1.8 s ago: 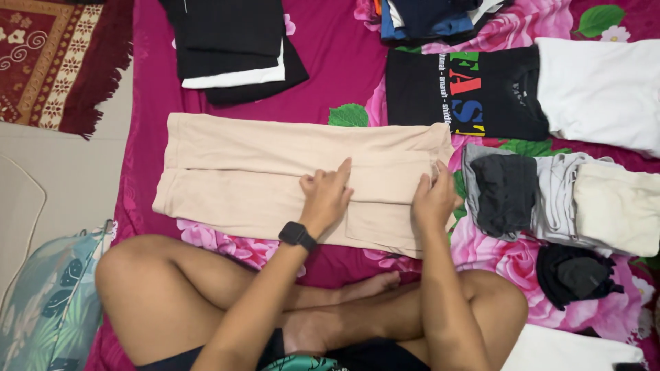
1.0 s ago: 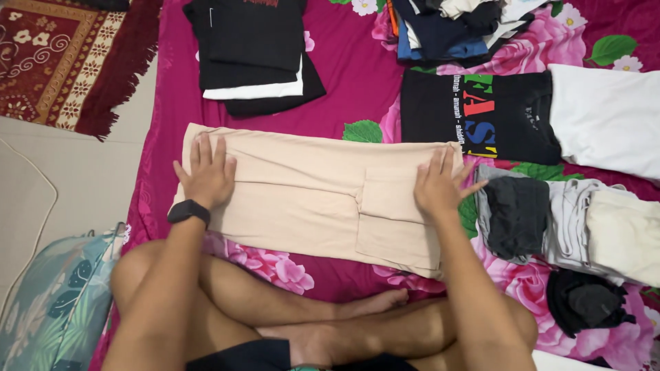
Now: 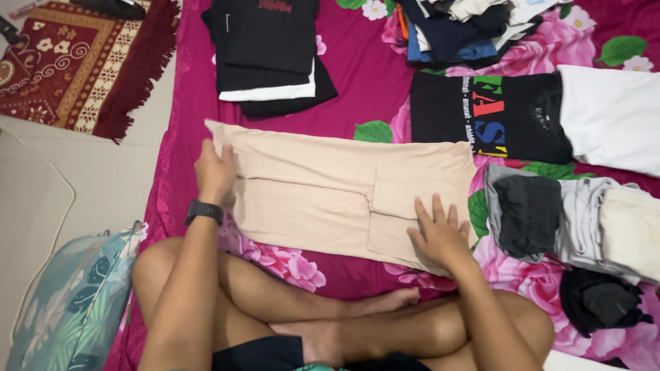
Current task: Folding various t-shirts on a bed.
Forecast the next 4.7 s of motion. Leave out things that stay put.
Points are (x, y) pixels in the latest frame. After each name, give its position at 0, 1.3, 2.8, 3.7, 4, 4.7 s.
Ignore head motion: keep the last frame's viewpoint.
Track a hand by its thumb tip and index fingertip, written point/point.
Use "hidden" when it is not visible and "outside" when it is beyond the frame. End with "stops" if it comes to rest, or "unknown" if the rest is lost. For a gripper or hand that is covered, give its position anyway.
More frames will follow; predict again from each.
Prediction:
beige t-shirt: (345, 196) (402, 195) (397, 199) stops
left hand: (231, 145)/(218, 147) (343, 182)/(331, 181) (365, 178)/(354, 153) (347, 161)/(337, 136) (379, 204)/(374, 177) (378, 210)/(370, 179)
right hand: (409, 231)/(418, 199) (443, 194)/(466, 173) (413, 200)/(430, 176) (426, 169)/(439, 145) (395, 201)/(404, 174) (404, 205)/(414, 177)

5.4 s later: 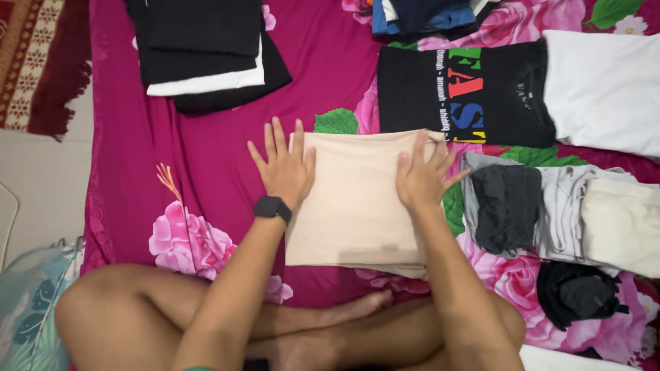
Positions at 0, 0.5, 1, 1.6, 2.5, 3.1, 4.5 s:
beige t-shirt: (363, 201) (363, 201) (363, 201) (363, 201) (342, 220) (325, 221) (329, 213)
left hand: (315, 150)/(300, 121) (333, 161)/(328, 133) (327, 237)/(332, 195) (334, 260)/(342, 223) (264, 251)/(271, 242) (219, 179)/(238, 180) (297, 175)/(290, 146)
right hand: (401, 155)/(423, 131) (384, 158)/(397, 131) (348, 228)/(355, 191) (345, 246)/(350, 204) (433, 258)/(425, 242) (407, 157)/(441, 134) (332, 171)/(340, 142)

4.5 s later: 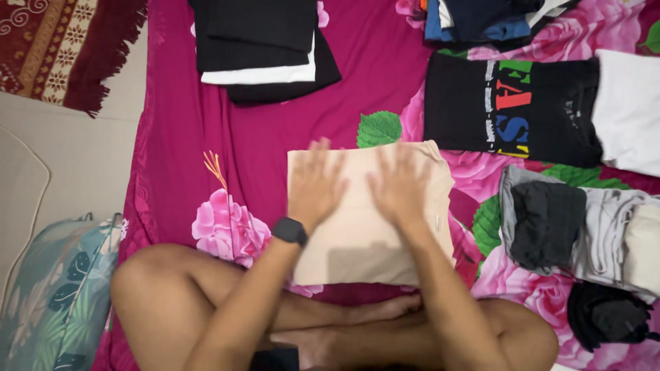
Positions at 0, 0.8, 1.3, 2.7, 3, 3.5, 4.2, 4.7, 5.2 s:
beige t-shirt: (369, 215) (369, 215) (369, 215) (369, 215) (369, 215) (369, 215) (369, 215) (369, 226) (373, 230)
left hand: (342, 177)/(338, 148) (321, 181)/(316, 150) (335, 195)/(328, 167) (327, 292)/(349, 231) (375, 276)/(375, 218) (348, 281)/(348, 225) (360, 206)/(358, 174) (318, 196)/(294, 159) (324, 245)/(319, 231)
right hand: (375, 174)/(384, 147) (391, 185)/(404, 156) (375, 194)/(395, 166) (417, 292)/(404, 237) (382, 270)/(387, 223) (390, 285)/(391, 230) (363, 205)/(367, 175) (406, 206)/(437, 177) (422, 247)/(442, 227)

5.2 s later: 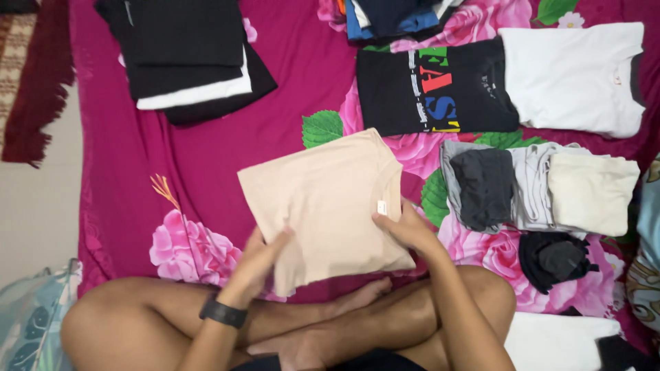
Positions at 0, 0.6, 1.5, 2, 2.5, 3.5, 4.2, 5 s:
beige t-shirt: (330, 210) (336, 211) (545, 86) (550, 80) (573, 78) stops
black t-shirt with colorful FAST lettering: (433, 89) (433, 89) (433, 89) (433, 89) (455, 90) (453, 102) (430, 99) (433, 90)
black t-shirt with red print: (189, 29) (189, 29) (189, 29) (189, 29) (189, 29) (189, 29) (189, 29) (220, 12)
left hand: (286, 232)/(280, 223) (280, 205)/(277, 195) (462, 85)/(457, 60) (505, 106)/(476, 78) (432, 129)/(437, 111) (395, 119)/(366, 110) (333, 121)/(329, 108) (258, 100)/(256, 91)
right hand: (377, 218)/(392, 199) (374, 181)/(378, 172) (617, 82)/(618, 76) (556, 99)/(579, 79) (510, 120)/(526, 100) (441, 142)/(449, 114) (397, 108)/(407, 82) (333, 99)/(338, 79)

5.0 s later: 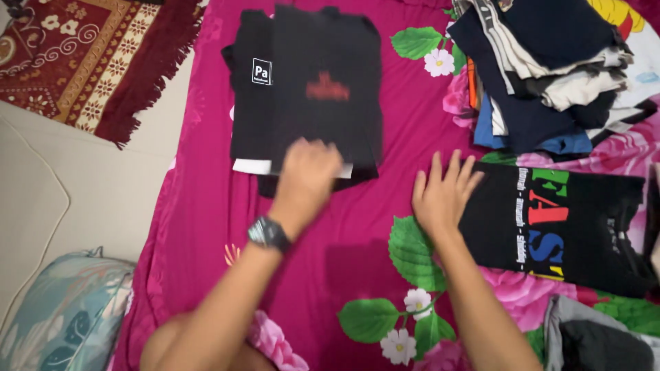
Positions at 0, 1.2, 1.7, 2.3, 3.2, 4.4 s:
black t-shirt with red print: (327, 95) (360, 363) (365, 327) (350, 329) (348, 315) (363, 329)
left hand: (335, 174)/(337, 164) (256, 331)/(259, 315) (287, 309)/(270, 277) outside/(403, 346) (394, 330)/(407, 312) outside
right hand: (422, 177)/(436, 155) (455, 359)/(467, 327) (442, 343)/(450, 326) (435, 361)/(431, 342) (438, 327)/(441, 308) (459, 344)/(461, 336)

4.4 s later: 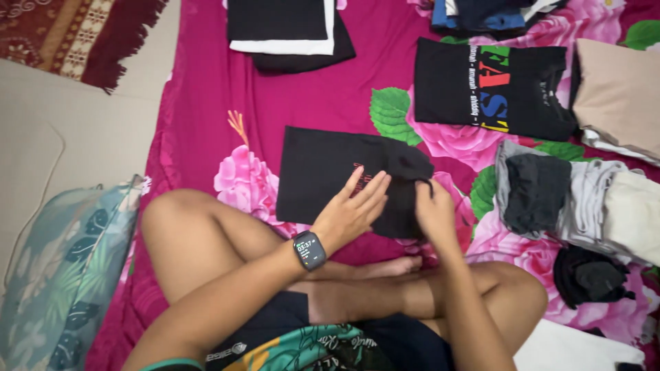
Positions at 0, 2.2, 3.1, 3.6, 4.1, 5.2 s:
black t-shirt with red print: (351, 180) (352, 183) (421, 275) (418, 273) (365, 289) (343, 166)
left hand: (367, 227)/(382, 193) (346, 107)/(412, 43) (284, 200)/(289, 185) (167, 182)/(186, 158) (132, 176)/(142, 175) (266, 186)/(267, 176)
right hand: (422, 182)/(424, 184) (513, 300)/(534, 248) (640, 288)/(654, 268) outside outside (430, 243)/(438, 238)

